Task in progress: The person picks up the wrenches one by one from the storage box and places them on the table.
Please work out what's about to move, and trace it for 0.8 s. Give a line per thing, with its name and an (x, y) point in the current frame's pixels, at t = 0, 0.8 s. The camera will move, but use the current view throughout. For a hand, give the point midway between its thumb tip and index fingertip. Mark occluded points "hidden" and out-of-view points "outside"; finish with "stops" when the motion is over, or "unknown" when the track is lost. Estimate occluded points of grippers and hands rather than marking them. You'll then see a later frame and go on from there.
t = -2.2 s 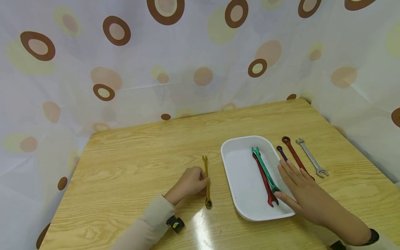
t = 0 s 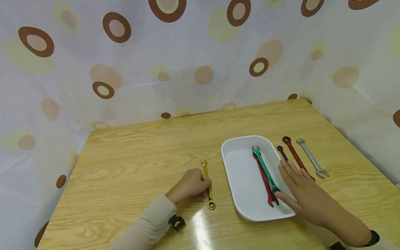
left hand: (212, 186) (244, 164)

